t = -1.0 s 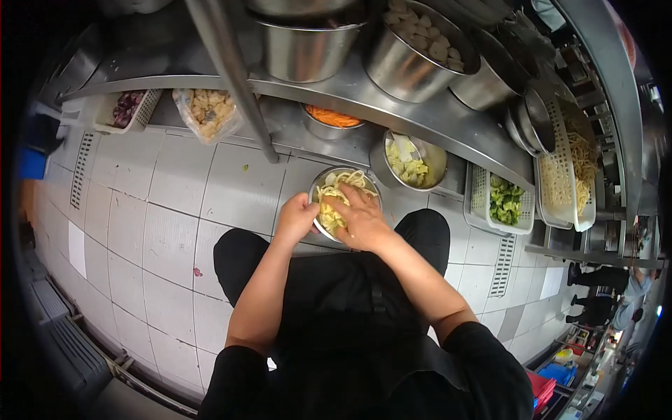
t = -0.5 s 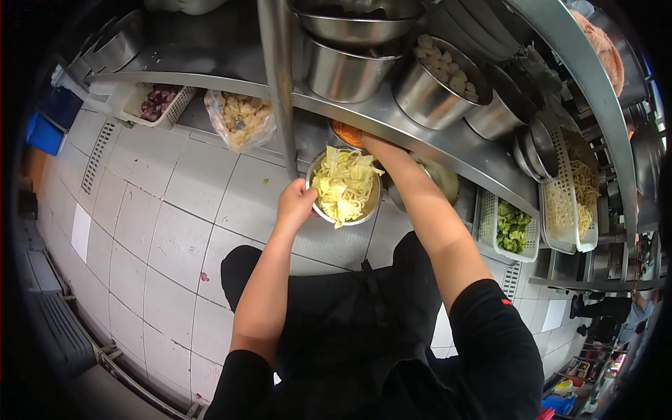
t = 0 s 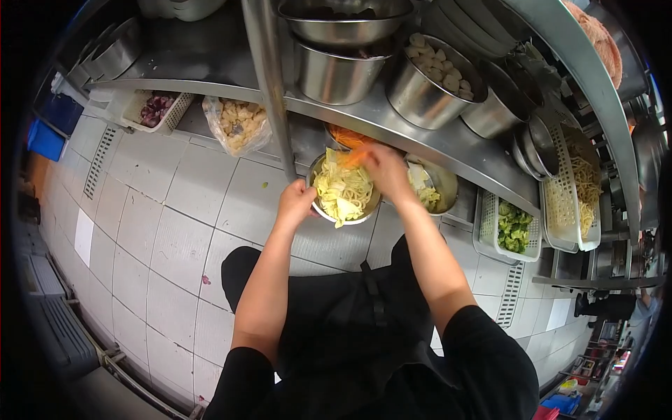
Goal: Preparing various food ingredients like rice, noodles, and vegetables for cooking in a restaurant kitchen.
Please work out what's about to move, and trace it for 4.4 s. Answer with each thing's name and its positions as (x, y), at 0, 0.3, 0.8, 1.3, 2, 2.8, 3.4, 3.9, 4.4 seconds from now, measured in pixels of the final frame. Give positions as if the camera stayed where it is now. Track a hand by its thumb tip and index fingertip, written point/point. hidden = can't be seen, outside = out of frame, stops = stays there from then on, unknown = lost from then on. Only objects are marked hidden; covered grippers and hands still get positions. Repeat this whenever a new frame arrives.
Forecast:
steel bowl of noodles and cabbage: (343, 189) (346, 192) (346, 200) (366, 177) (376, 166) (405, 169) (417, 167) (421, 169) (374, 244)
handful of shredded carrots: (354, 157) (344, 183) (343, 190) (361, 163) (371, 149) (399, 147) (412, 147) (412, 149) (358, 243)
handful of white fish balls: hidden hidden hidden hidden (390, 129) (417, 140) (431, 139) (426, 137) (371, 206)
left hand: (313, 188)/(308, 197) (317, 190)/(314, 197) (306, 193)/(300, 198) (318, 164)/(314, 169) (335, 142)/(330, 147) (358, 145)/(362, 147) (373, 143)/(376, 146) (375, 151)/(377, 152) (306, 258)/(307, 252)
right hand: (363, 160)/(360, 152) (375, 197)/(362, 177) (414, 56)/(414, 34) (399, 53)/(395, 38) (408, 154)/(396, 117) (478, 53)/(484, 42) (481, 74)/(453, 74) (505, 68)/(497, 61) (431, 197)/(428, 204)

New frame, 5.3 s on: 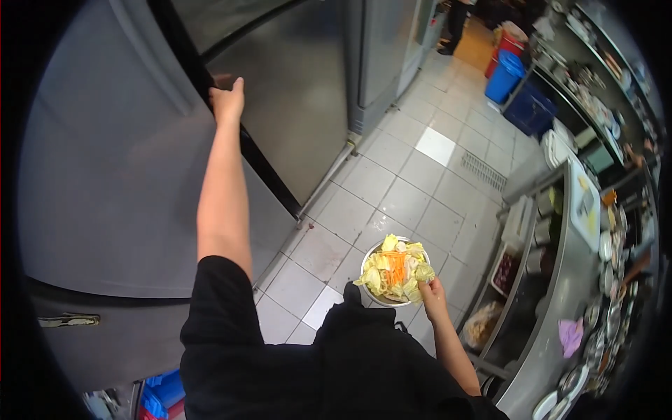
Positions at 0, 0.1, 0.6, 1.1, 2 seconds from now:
steel bowl of noodles and cabbage: (396, 272) (385, 263) (337, 233) (355, 205) (355, 148)
handful of shredded carrots: (395, 267) (383, 257) (335, 230) (350, 201) (350, 143)
stainless steel refrigerator door: (289, 100) (295, 103) (365, 72) (420, 66) (420, 66)
left hand: (240, 85)/(216, 94) (246, 93)/(225, 104) (395, 149)/(375, 137) (292, 104)/(282, 101) (260, 97)/(247, 99)
right hand: (421, 284)/(420, 275) (411, 271)/(409, 262) (368, 229)/(366, 224) (381, 195)/(377, 194) (379, 141)/(379, 142)

